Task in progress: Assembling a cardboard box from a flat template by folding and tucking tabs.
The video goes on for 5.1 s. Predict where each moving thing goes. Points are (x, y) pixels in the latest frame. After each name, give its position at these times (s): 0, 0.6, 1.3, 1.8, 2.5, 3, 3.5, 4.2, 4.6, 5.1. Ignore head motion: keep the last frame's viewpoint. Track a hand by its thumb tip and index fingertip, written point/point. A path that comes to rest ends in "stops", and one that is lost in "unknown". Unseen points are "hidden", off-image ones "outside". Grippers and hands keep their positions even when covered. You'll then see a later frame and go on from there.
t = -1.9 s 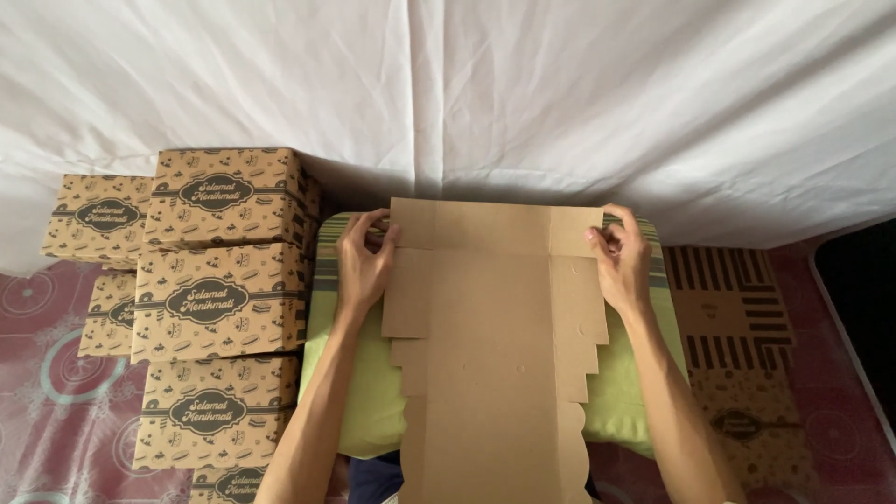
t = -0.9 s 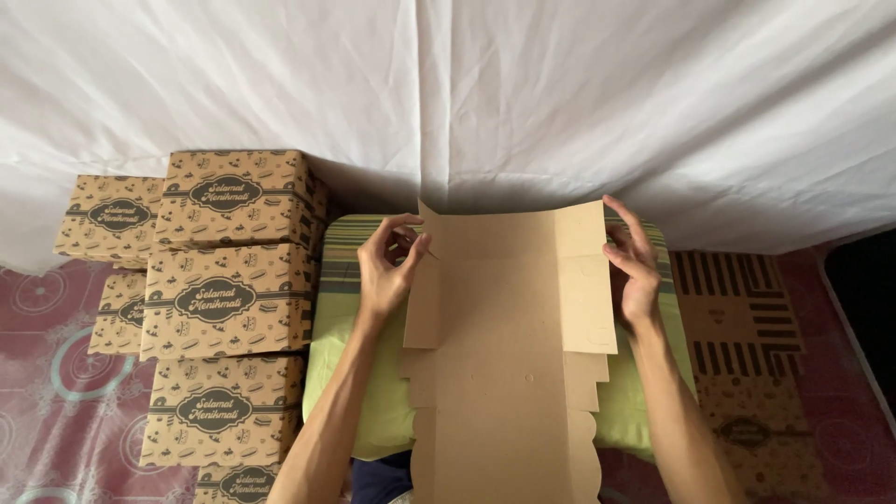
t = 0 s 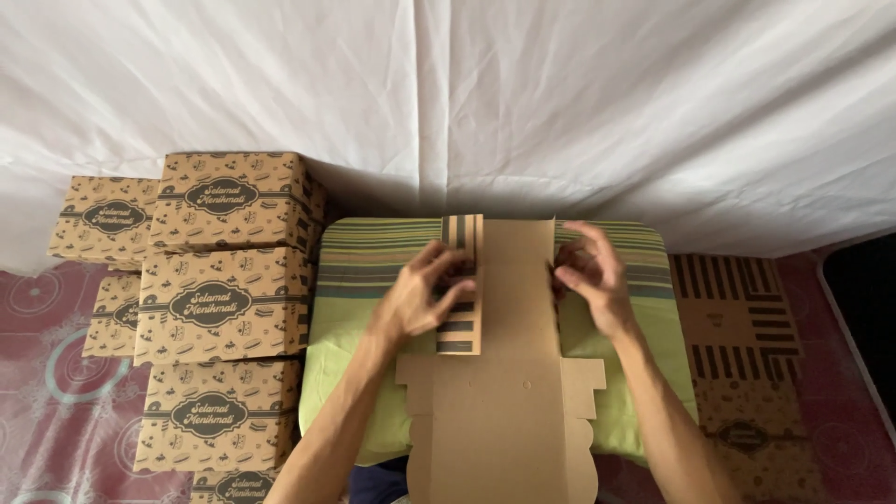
brown cardboard box template: (500, 367) (497, 368) (503, 359) (497, 320) (502, 283) (488, 278) (492, 279) (497, 305) (500, 310) (492, 318)
left hand: (470, 282)/(467, 259) (416, 267)/(402, 223) (404, 440)/(431, 394) (434, 353)/(415, 343) (438, 294)/(411, 285) (487, 326)/(483, 277) (425, 300)/(394, 263) (441, 380)/(422, 337) (445, 397)/(428, 348) (447, 397)/(427, 351)
right hand: (560, 267)/(568, 226) (579, 277)/(576, 226) (595, 418)/(573, 365) (584, 361)/(571, 355) (563, 312)/(571, 306) (513, 329)/(506, 284) (576, 315)/(620, 277) (560, 378)/(585, 332) (561, 389)/(580, 350) (559, 396)/(557, 353)

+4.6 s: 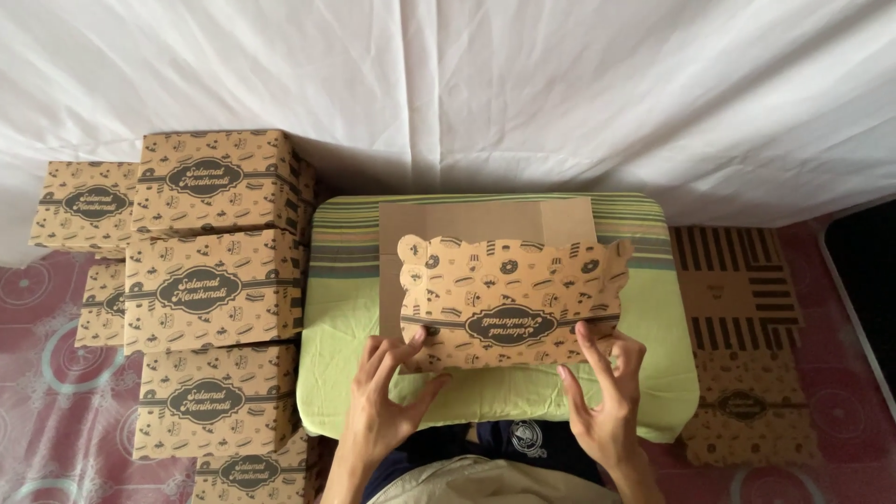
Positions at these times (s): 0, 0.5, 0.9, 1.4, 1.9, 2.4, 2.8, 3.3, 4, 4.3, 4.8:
brown cardboard box template: (498, 291) (490, 299) (492, 302) (494, 299) (494, 302) (489, 331) (501, 331) (447, 294) (442, 298) (471, 290) (484, 291)
left hand: (445, 380)/(426, 331) (446, 380)/(425, 335) (471, 382)/(455, 323) (503, 380)/(485, 326) (450, 369)/(413, 322) (431, 431)/(433, 426) (387, 384)/(365, 354) (444, 436)/(450, 432) (315, 284)/(313, 269) (383, 230)/(340, 193) (396, 459)/(405, 424)
right hand: (562, 369)/(581, 330) (560, 377)/(558, 334) (541, 382)/(548, 343) (505, 378)/(498, 325) (551, 367)/(580, 319) (632, 409)/(603, 402) (562, 427)/(576, 417) (477, 441)/(467, 432) (599, 328)/(609, 294) (602, 328)/(611, 294) (625, 370)/(624, 348)

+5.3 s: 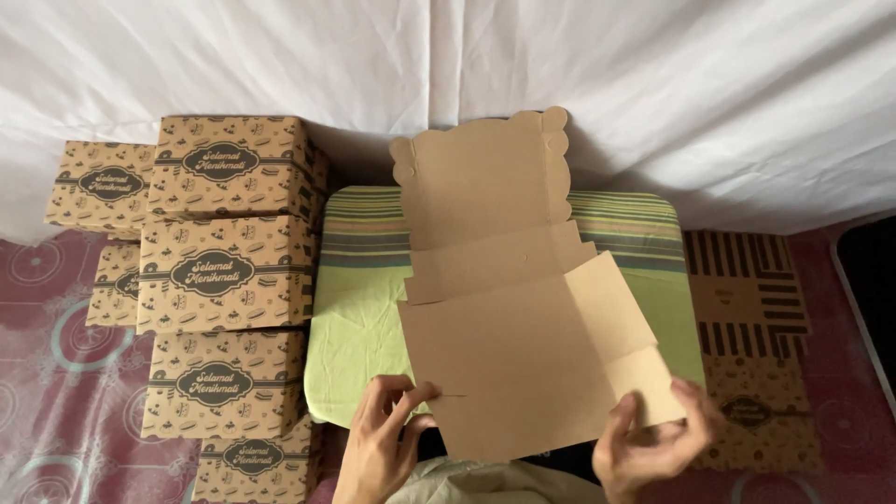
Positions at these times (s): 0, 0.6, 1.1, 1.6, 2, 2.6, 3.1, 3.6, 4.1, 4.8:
brown cardboard box template: (501, 287) (508, 288) (504, 290) (507, 289) (506, 289) (501, 291) (496, 277) (499, 275) (498, 279) (484, 376)
left hand: (438, 414)/(436, 388) (456, 415)/(451, 401) (435, 438)/(436, 418) (436, 433)/(434, 396) (439, 429)/(445, 395) (459, 443)/(467, 404) (450, 386)/(438, 343) (451, 401)/(437, 361) (466, 418)/(473, 372) (489, 259)/(491, 233)
right hand: (633, 395)/(679, 385) (592, 374)/(596, 355) (603, 354)/(599, 339) (605, 397)/(607, 351) (604, 393)/(604, 355) (609, 439)/(611, 363) (584, 371)/(599, 335) (586, 378)/(600, 344) (597, 380)/(610, 343) (563, 222)/(555, 199)

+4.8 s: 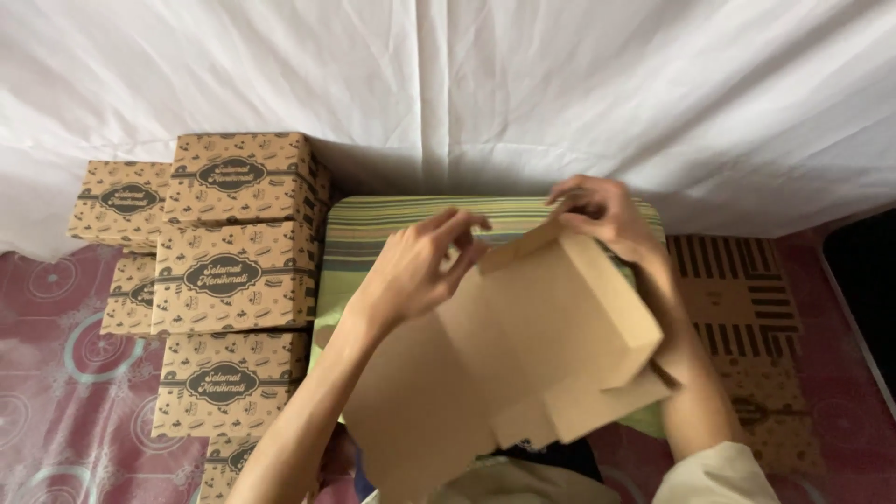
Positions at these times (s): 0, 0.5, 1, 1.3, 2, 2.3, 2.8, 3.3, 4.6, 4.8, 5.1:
brown cardboard box template: (483, 364) (471, 331) (479, 327) (473, 327) (475, 322) stops
left hand: (484, 249)/(485, 226) (492, 207)/(485, 205) (508, 188)/(512, 180) (500, 183)/(506, 175) (514, 196)/(516, 168) (505, 195)/(515, 171) (509, 195)/(520, 177) (514, 205)/(525, 171) (518, 203)/(533, 168) stops
right hand: (556, 219)/(547, 198) (535, 214)/(527, 180) (534, 208)/(522, 181) (538, 214)/(519, 193) (534, 211)/(523, 188) (540, 200)/(523, 214) (535, 211)/(518, 220) (533, 206)/(524, 216) (529, 200)/(529, 222) (530, 202)/(532, 220) (524, 226)/(528, 226)

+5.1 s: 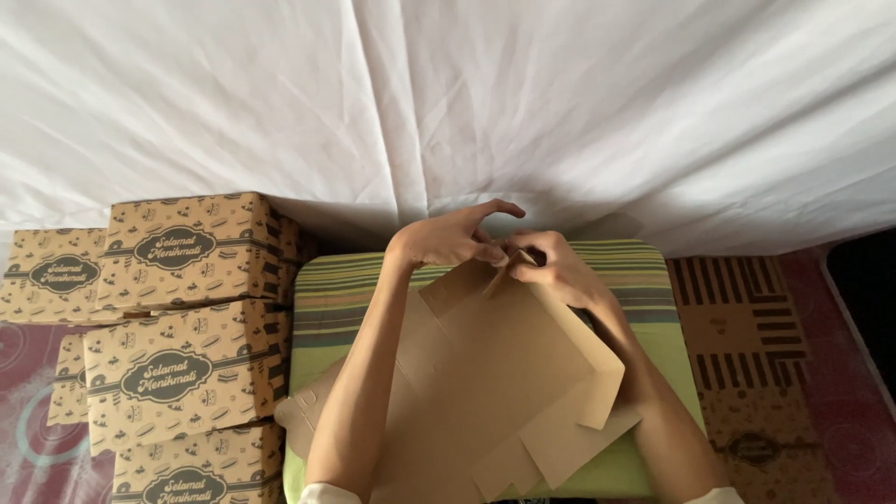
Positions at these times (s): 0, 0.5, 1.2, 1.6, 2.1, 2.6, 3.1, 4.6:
left hand: (500, 254)/(518, 214) (502, 256)/(515, 211) (500, 250)/(515, 213) (504, 258)/(516, 216) (504, 258)/(504, 241) (509, 263)/(502, 246) (512, 256)/(498, 247) (503, 252)/(506, 244)
right hand: (506, 274)/(511, 273) (510, 267)/(522, 279) (508, 265)/(518, 275) (509, 265)/(518, 275) (508, 264)/(520, 271) (511, 261)/(519, 270) (512, 260)/(533, 274) (512, 260)/(526, 279)

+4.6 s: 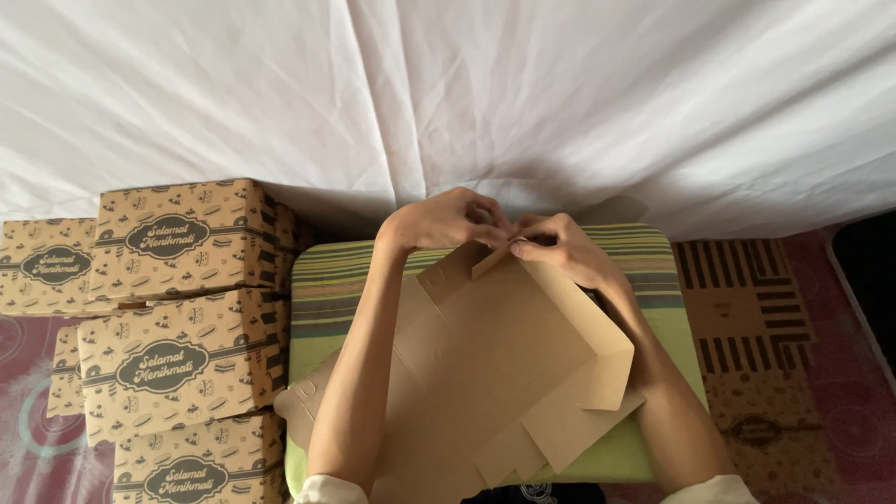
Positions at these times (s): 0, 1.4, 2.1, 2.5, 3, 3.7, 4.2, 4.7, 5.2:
left hand: (501, 240)/(504, 232) (501, 244)/(505, 226) (492, 254)/(496, 237) (488, 253)/(496, 236) (497, 254)/(496, 234) (502, 247)/(494, 239) (505, 255)/(500, 219) (501, 248)/(503, 212) (506, 236)/(509, 226)
right hand: (511, 249)/(525, 268) (510, 249)/(515, 263) (511, 245)/(513, 259) (510, 244)/(509, 228) (511, 244)/(510, 232) (509, 243)/(512, 249) (507, 252)/(522, 253) (509, 251)/(536, 252) (509, 250)/(540, 254)

